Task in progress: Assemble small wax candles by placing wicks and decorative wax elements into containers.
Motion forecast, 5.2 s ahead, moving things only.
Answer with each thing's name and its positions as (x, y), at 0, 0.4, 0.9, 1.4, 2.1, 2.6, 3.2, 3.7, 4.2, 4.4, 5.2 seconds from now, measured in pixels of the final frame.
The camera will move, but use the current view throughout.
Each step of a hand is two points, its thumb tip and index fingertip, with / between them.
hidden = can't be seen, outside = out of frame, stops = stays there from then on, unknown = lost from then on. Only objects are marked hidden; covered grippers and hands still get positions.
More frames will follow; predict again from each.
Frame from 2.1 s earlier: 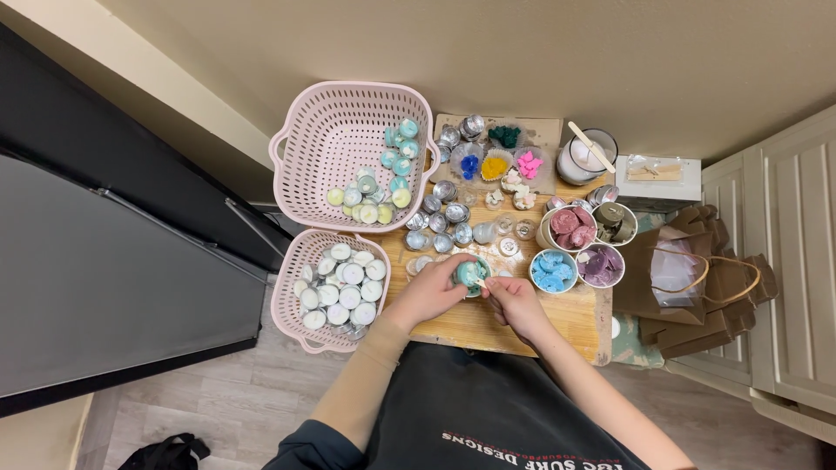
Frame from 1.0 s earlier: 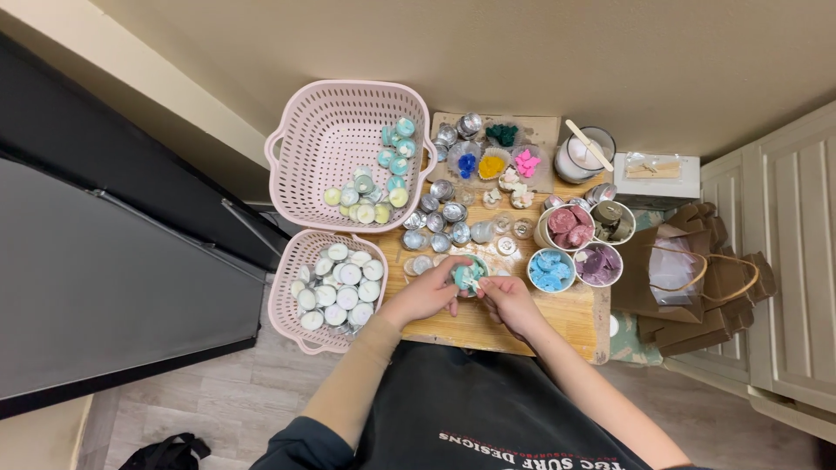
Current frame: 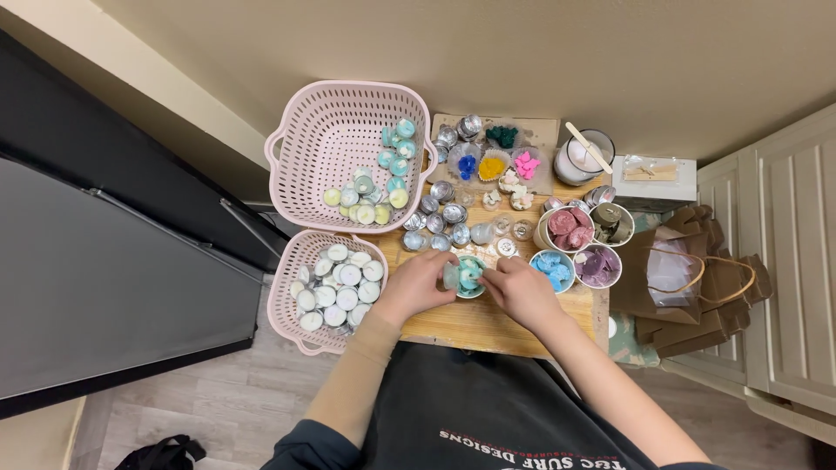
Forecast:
wooden craft stick: (478, 275) (477, 271) (474, 270) (485, 270) (489, 274) (515, 267) (506, 267) (496, 265) (514, 255) (515, 257) (498, 255)
small clear tealight cup with teal wax: (452, 277) (453, 273) (451, 273) (451, 273) (450, 277) (422, 270) (422, 279) stops
left hand: (454, 294)/(454, 266) (456, 289)/(455, 262) (459, 288)/(459, 261) (459, 289)/(455, 259) (460, 294)/(456, 263) (437, 284)/(420, 264) (433, 287)/(416, 267) (431, 295)/(418, 271) (382, 197)/(370, 177) (384, 158)/(379, 133) (396, 150)/(387, 127)
right hand: (481, 283)/(489, 280) (488, 283)/(486, 279) (487, 272)/(493, 269) (504, 278)/(500, 270) (504, 279)/(501, 287) (529, 274)/(519, 286) (517, 270)/(510, 282) (510, 272)/(505, 282) (527, 264)/(523, 272) (527, 269)/(525, 277) (508, 266)/(505, 273)

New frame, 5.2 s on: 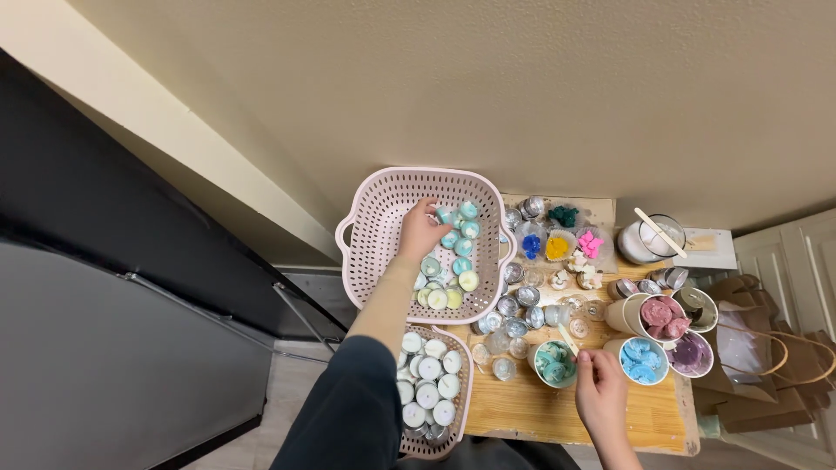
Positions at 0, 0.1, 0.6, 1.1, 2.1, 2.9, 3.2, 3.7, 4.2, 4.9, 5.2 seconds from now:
wooden craft stick: (568, 341) (568, 338) (591, 328) (602, 363) (602, 379) (583, 371) (576, 368) (573, 365) (580, 367) (589, 376) (590, 375)
small clear tealight cup with teal wax: (443, 215) (445, 220) (529, 297) (581, 360) (581, 375) (571, 370) (564, 369) (567, 368) (571, 367) (581, 379) (585, 386)
left hand: (450, 228)/(439, 204) (452, 234)/(443, 210) (542, 312)/(537, 277) (595, 369)/(589, 347) (593, 376)/(587, 359) (587, 368)/(578, 356) (584, 359)/(571, 353) (582, 356)/(567, 350) (586, 360)/(572, 350) (593, 389)/(588, 371) (588, 405)/(588, 383)
right hand: (582, 354)/(576, 359) (582, 351)/(577, 356) (599, 338)/(594, 336) (628, 374)/(629, 366) (622, 382)/(620, 378) (599, 370)/(598, 374) (593, 367)/(588, 372) (589, 365)/(586, 381) (592, 375)/(593, 376) (601, 382)/(606, 381) (607, 380)/(611, 380)

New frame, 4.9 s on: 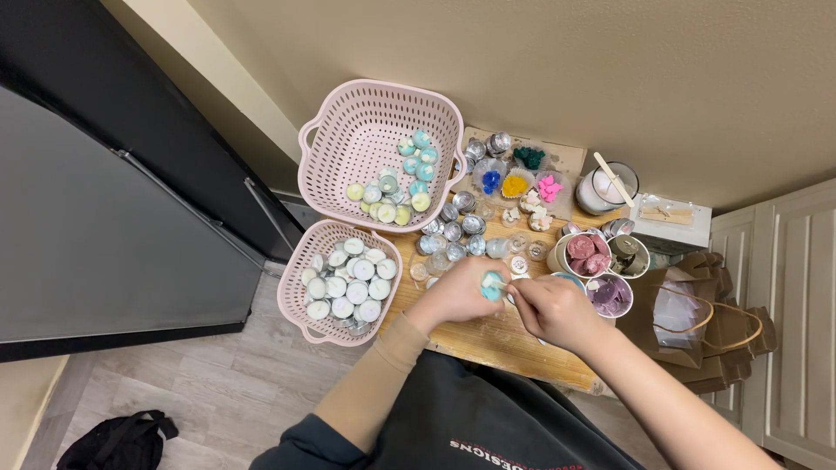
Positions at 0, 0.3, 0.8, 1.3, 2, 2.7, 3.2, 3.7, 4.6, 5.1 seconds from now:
wooden craft stick: (502, 286) (502, 285) (495, 275) (489, 269) (494, 267) (492, 270) (493, 270) (493, 268) (492, 264) (486, 268)
small clear tealight cup with teal wax: (491, 286) (493, 291) (485, 285) (479, 281) (471, 277) (478, 277) (482, 279) (480, 281) (477, 265) (476, 272)
left hand: (505, 302)/(505, 286) (496, 314)/(502, 296) (480, 306)/(489, 291) (464, 279)/(471, 273) (460, 285)/(471, 268) (485, 285)/(490, 272) (493, 286)/(492, 278) (470, 279)/(479, 274) (495, 279)/(489, 257) (494, 276)/(491, 264)
right hand: (512, 293)/(516, 292) (516, 290)/(520, 292) (501, 274)/(510, 277) (507, 282)/(493, 271) (505, 284)/(506, 274) (499, 283)/(504, 280) (501, 275)/(503, 274) (500, 274)/(502, 273) (499, 268)/(501, 271) (492, 265)/(504, 282)

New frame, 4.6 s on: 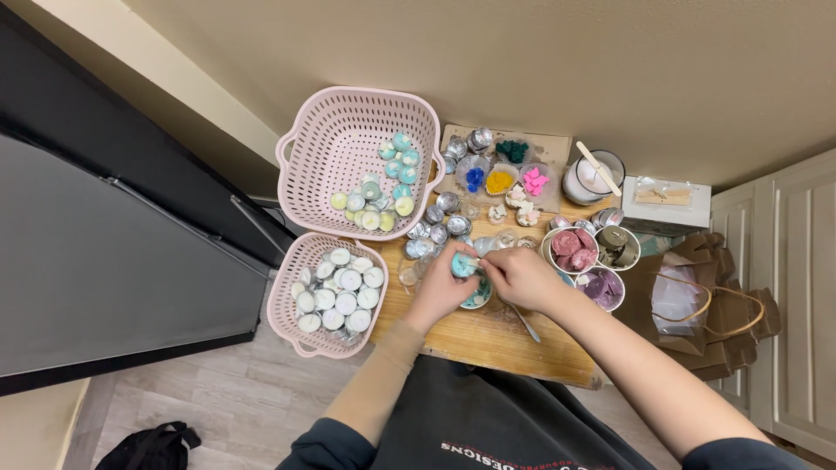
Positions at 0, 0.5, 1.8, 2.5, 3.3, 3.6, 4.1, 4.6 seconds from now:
wooden craft stick: (475, 264) (472, 267) hidden (481, 273) (479, 281) (476, 285) (484, 276) (483, 272)
small clear tealight cup with teal wax: (462, 265) (461, 272) hidden (453, 269) (444, 270) (426, 278) (436, 283) (415, 285)
left hand: (481, 278)/(473, 256) (480, 276)/(476, 263) (458, 283)/(464, 271) (458, 284)/(461, 260) (457, 283)/(448, 261) (441, 284)/(433, 277) (446, 289)/(442, 282) (422, 295)/(408, 277)
right hand: (482, 267)/(486, 270) (477, 263)/(492, 280) (482, 282)/(495, 280) (484, 282)/(486, 283) (485, 293)/(485, 286) (483, 296)/(485, 290) (484, 293)/(488, 288) (495, 283)/(497, 283)

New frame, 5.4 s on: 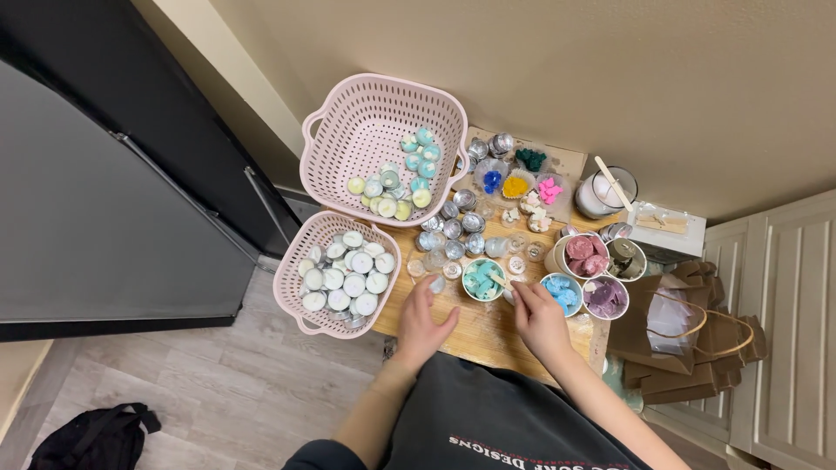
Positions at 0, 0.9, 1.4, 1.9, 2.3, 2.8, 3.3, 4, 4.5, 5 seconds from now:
wooden craft stick: (499, 281) (529, 312) (540, 301) (537, 317) (547, 298) (549, 268) (557, 277) (574, 278) (578, 288) (579, 266)
teal tealight with white decoration: (409, 142) (409, 142) (409, 142) (417, 146) (423, 149) (487, 249) (500, 263) (521, 277) (526, 285) (529, 263)
paper cup of teal wax pieces: (483, 279) (507, 287) stops
left hand: (457, 307)/(430, 273) (495, 300)/(512, 258) (440, 175)/(437, 155) (414, 158)/(420, 137) (422, 163)/(425, 138) (482, 257)/(492, 228) (497, 262)/(508, 240) (521, 242)/(525, 228) (519, 220)/(521, 210) (540, 264)/(541, 250)
right hand: (515, 295)/(512, 284) (539, 322)/(542, 319) (544, 315)/(544, 317) (542, 326)/(539, 327) (541, 309)/(526, 318) (508, 271)/(519, 270) (519, 278)/(534, 278) (538, 286)/(554, 287) (544, 292)/(560, 297) (542, 276)/(559, 279)

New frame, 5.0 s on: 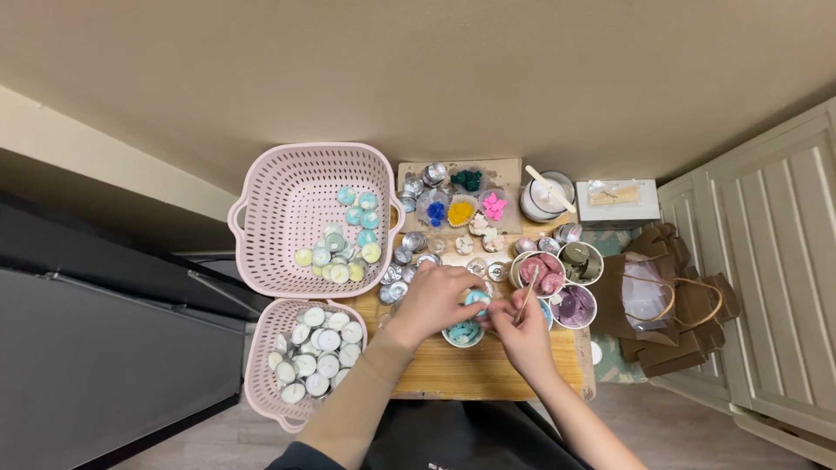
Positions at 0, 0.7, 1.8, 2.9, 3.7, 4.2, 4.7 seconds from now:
wooden craft stick: (528, 290) (534, 295) (520, 307) (465, 349) (457, 340) (453, 339) (464, 341)
teal tealight with white decoration: (477, 303) (482, 308) (464, 320) (450, 349) (445, 340) (438, 327) (451, 340)
left hand: (483, 308)/(481, 292) (477, 284)/(473, 277) (481, 339)/(484, 303) (471, 354)/(467, 339) (473, 339)/(463, 331) (459, 324)/(451, 314) (472, 356)/(470, 340)
right hand: (495, 308)/(512, 307) (499, 312)/(517, 311) (488, 321)/(506, 319) (477, 350)/(487, 357) (465, 334)/(473, 349) (470, 346)/(484, 339) (485, 362)/(488, 352)

